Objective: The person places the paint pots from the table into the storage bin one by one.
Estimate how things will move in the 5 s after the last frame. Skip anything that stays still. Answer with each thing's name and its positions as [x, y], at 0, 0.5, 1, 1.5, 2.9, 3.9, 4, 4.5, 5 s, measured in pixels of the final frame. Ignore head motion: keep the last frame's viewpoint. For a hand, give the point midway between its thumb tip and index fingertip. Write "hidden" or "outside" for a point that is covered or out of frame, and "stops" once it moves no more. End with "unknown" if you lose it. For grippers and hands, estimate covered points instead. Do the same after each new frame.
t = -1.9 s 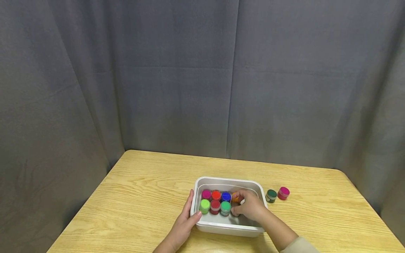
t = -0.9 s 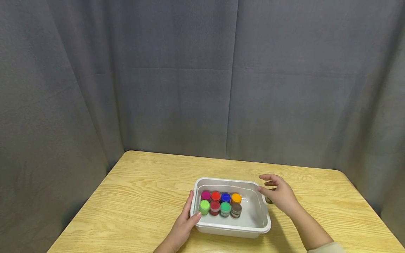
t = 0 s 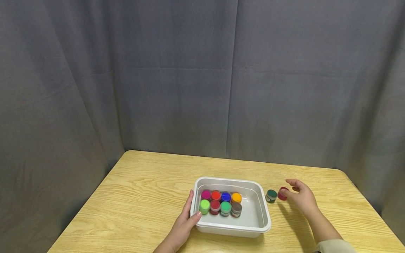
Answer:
magenta paint pot: [283, 194] [284, 193] [284, 193] [285, 192] [262, 184] [228, 200] [226, 203] [222, 209] [219, 211]
right hand: [279, 182] [280, 185] [279, 185] [280, 185] [257, 179] [225, 195] [223, 197] [218, 204] [216, 206]

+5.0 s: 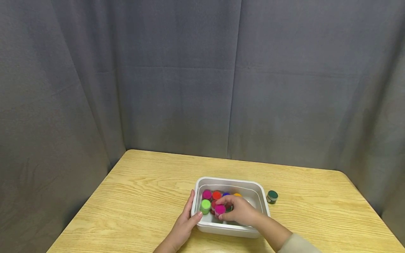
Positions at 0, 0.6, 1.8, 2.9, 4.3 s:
right hand: [217, 206] [216, 209] [226, 194] [267, 180] [267, 190]

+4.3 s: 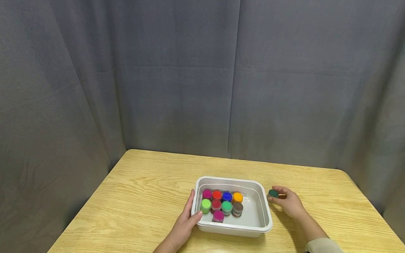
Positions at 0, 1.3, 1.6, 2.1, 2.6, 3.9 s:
dark green paint pot: [273, 195] [261, 184] [254, 186] [241, 196] [232, 207] [231, 217]
right hand: [267, 189] [256, 177] [248, 181] [236, 190] [228, 201] [227, 209]

